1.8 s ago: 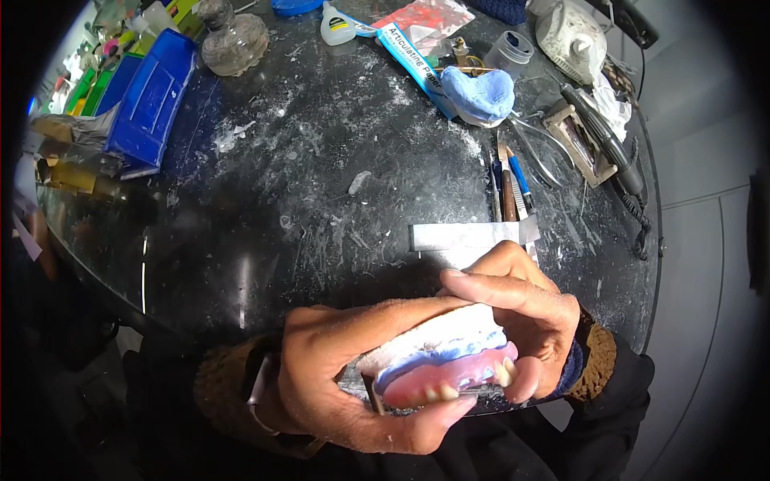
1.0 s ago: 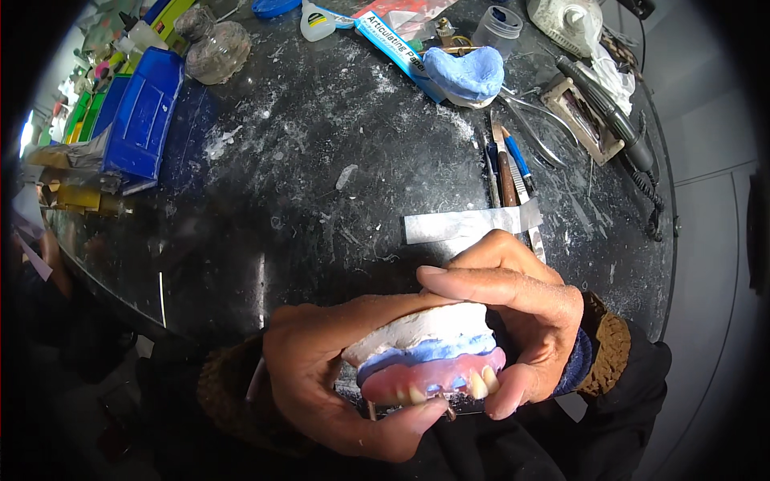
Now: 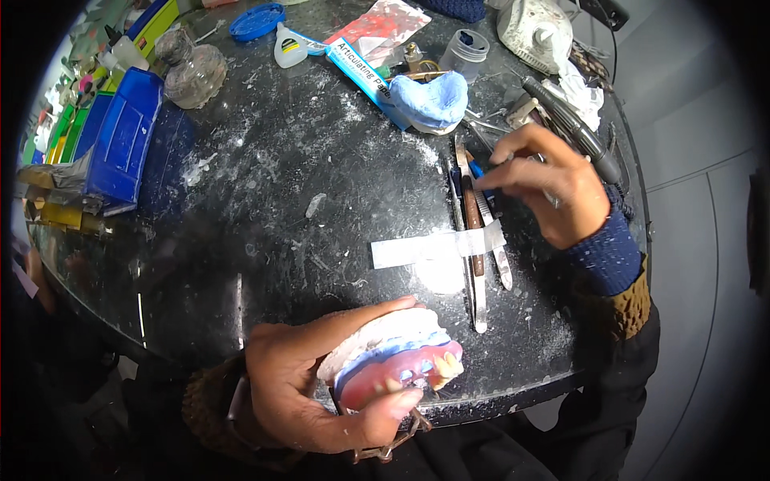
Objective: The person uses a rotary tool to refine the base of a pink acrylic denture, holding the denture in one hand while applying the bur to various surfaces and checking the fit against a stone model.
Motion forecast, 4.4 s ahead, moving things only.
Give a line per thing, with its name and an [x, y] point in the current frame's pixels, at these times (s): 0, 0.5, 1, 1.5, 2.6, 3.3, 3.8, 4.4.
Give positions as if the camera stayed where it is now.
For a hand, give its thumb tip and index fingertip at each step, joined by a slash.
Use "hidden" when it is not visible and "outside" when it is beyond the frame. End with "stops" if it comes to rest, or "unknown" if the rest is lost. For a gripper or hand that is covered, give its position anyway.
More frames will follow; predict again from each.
pink acrylic denture: [401, 373] [411, 376] [417, 376] [420, 385] [486, 397] hidden hidden [480, 367]
blue and white stone model on metal articulator: [383, 343] [389, 348] [392, 351] [406, 350] [399, 356] [395, 348] [396, 336] [390, 344]
short blue pencil: [480, 177] [499, 198] [579, 165] [459, 428] outside outside [450, 468] [488, 455]
left hand: [407, 393]/[408, 291] [410, 404]/[406, 293] [423, 400]/[411, 292] [430, 413]/[393, 283] [390, 425]/[422, 425] [382, 420]/[446, 427] [387, 398]/[444, 405] [362, 402]/[420, 439]
right hand: [515, 183]/[492, 179] [519, 182]/[503, 177] [563, 155]/[563, 143] [456, 460]/[489, 444] outside outside outside/[479, 469] [501, 468]/[523, 453]

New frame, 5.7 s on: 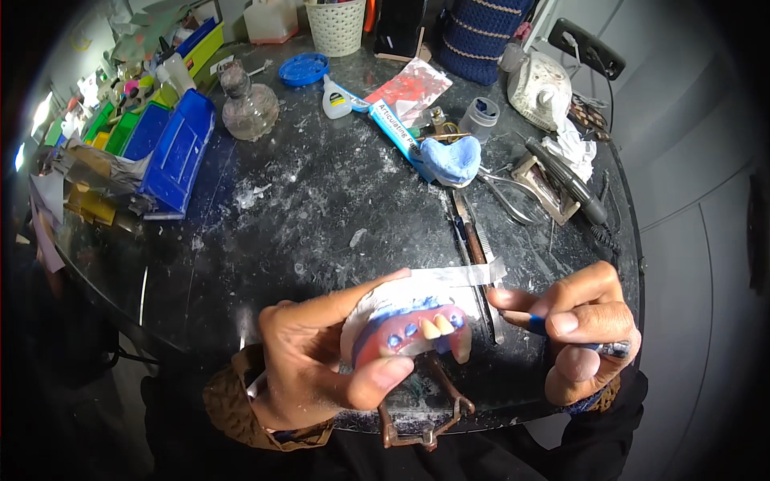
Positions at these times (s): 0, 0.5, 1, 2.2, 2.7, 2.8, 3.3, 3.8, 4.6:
pink acrylic denture: [411, 332] [413, 351] [416, 361] [419, 333] [423, 335] [430, 334] [442, 315] [463, 363] [450, 320]
blue and white stone model on metal articulator: [407, 315] [400, 324] [398, 330] [412, 315] [407, 316] [412, 316] [411, 326] [406, 324] [390, 356]
short blue pencil: [547, 327] [525, 355] [512, 357] [503, 352] [505, 285] [492, 275] [482, 270] [493, 315] [427, 280]
dark gray rotary handpiece: [568, 180] [568, 180] [568, 180] [568, 180] [568, 180] [568, 180] [568, 180] [568, 180] [551, 165]
left hand: [414, 362]/[417, 267] [410, 375]/[399, 277] [416, 394]/[405, 282] [395, 343]/[420, 295] [428, 358]/[431, 287] [432, 361]/[425, 283] [442, 363]/[441, 283] [422, 354]/[415, 267] [423, 383]/[409, 333]
right hand: [561, 389]/[547, 323] [515, 379]/[517, 342] [498, 384]/[501, 357] [486, 390]/[498, 347] [466, 367]/[483, 306] [451, 347]/[468, 288] [460, 302]/[466, 278] [465, 334]/[458, 299] [553, 182]/[556, 148]

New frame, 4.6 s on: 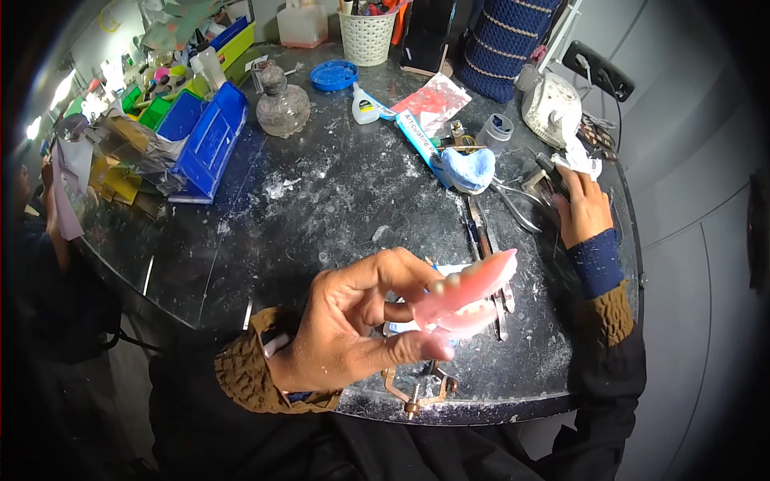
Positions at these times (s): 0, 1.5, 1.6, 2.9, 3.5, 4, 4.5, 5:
pink acrylic denture: [463, 297] [469, 319] [471, 317] [466, 309] [420, 361] [432, 356] [420, 350] [423, 342]
dark gray rotary handpiece: [556, 178] [510, 331] [518, 321] [546, 319] [525, 331] [505, 344] [505, 339] [496, 342]
left hand: [437, 354]/[427, 307] [451, 372]/[429, 337] [450, 372]/[429, 338] [436, 329]/[444, 307] [438, 354]/[451, 308] [452, 347]/[445, 323] [443, 347]/[446, 323] [433, 329]/[415, 305]
right hand: [558, 194]/[561, 162] [443, 352]/[499, 304] [443, 349]/[500, 302] [473, 321]/[484, 283] [470, 374]/[526, 314] [462, 372]/[525, 314] [453, 364]/[520, 317] [443, 352]/[512, 321]

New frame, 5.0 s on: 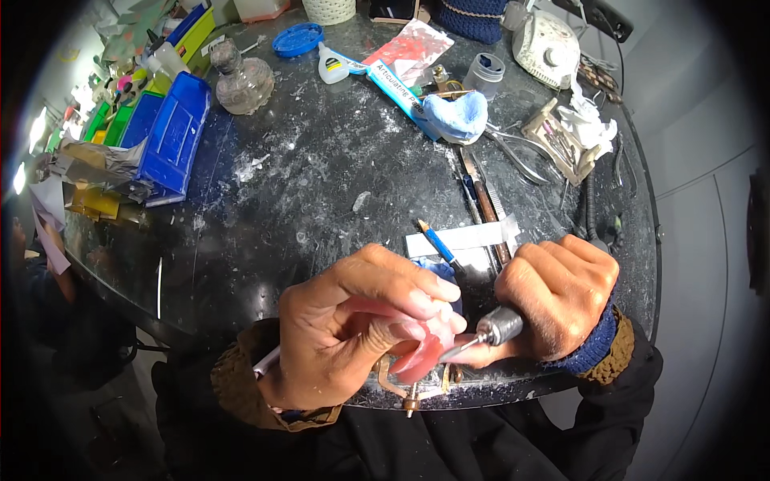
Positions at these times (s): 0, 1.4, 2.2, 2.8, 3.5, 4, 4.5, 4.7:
pink acrylic denture: [415, 339] [408, 339] [422, 362] [427, 345] [461, 333] [491, 408] [499, 384] [502, 403]
dark gray rotary handpiece: [508, 322] [531, 311] [491, 330] [593, 211] [573, 321] [558, 334] [518, 338] [512, 356]
left hand: [426, 322]/[403, 294] [417, 321]/[417, 276] [425, 369]/[418, 313] [435, 335]/[394, 277] [442, 363]/[421, 334] [466, 391]/[478, 361] [440, 385]/[442, 380] [442, 378]/[450, 389]
right hand: [446, 338]/[525, 298] [458, 357]/[527, 298] [453, 342]/[525, 305] [514, 270]/[568, 218] [493, 306]/[496, 284] [489, 357]/[492, 324] [465, 383]/[495, 316] [462, 381]/[499, 326]

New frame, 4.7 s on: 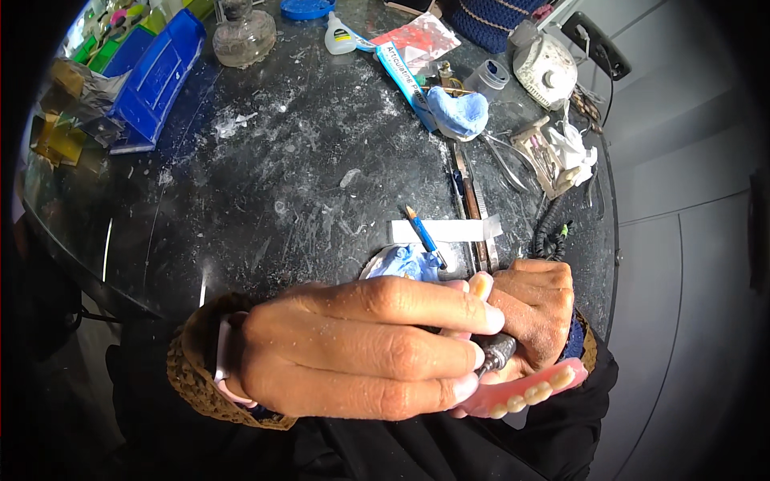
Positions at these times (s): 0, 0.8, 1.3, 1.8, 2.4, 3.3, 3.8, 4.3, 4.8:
pink acrylic denture: [508, 392] [507, 392] [508, 391] [508, 395] [508, 408] [488, 346] [425, 328] [419, 356] [427, 359]
dark gray rotary handpiece: [497, 350] [497, 359] [495, 362] [498, 357] [506, 378] [592, 353] [545, 374] [494, 344] [470, 347]
left hand: [443, 369]/[455, 379] [446, 348]/[455, 378] [452, 342]/[453, 378] [457, 334]/[455, 385] [460, 327]/[459, 365] [433, 328]/[446, 339] [430, 304]/[444, 250] [429, 340]/[451, 300] [455, 315]/[442, 327]
right hand: [444, 373]/[484, 319] [448, 374]/[489, 327] [445, 362]/[477, 317] [452, 382]/[488, 319] [456, 377]/[499, 320] [494, 388]/[499, 317] [466, 349]/[528, 307] [423, 369]/[533, 315] [415, 373]/[516, 331]

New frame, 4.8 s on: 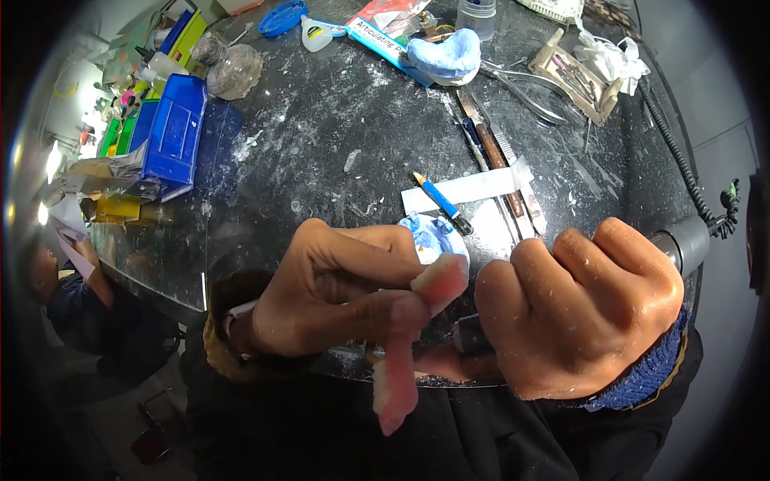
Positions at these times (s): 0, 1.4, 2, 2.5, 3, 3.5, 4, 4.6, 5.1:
pink acrylic denture: [403, 349] [415, 355] [393, 354] [377, 358] [386, 357] [408, 345] [415, 334] [433, 313] [478, 367]
dark gray rotary handpiece: [484, 332] [492, 331] [504, 325] [511, 311] [522, 306] [500, 316] [481, 318] [617, 367] [656, 342]
left hand: [427, 297]/[435, 310] [416, 322]/[453, 276] [411, 324]/[442, 277] [403, 322]/[432, 289] [394, 320]/[430, 283] [425, 314]/[457, 280] [425, 299]/[443, 290] [372, 300]/[395, 221] [406, 353]/[418, 363]
right hand: [423, 361]/[542, 309] [422, 349]/[540, 285] [435, 351]/[551, 290] [445, 345]/[529, 286] [444, 344]/[550, 284] [430, 331]/[544, 281] [431, 323]/[535, 271] [464, 362]/[479, 294] [490, 397]/[557, 324]

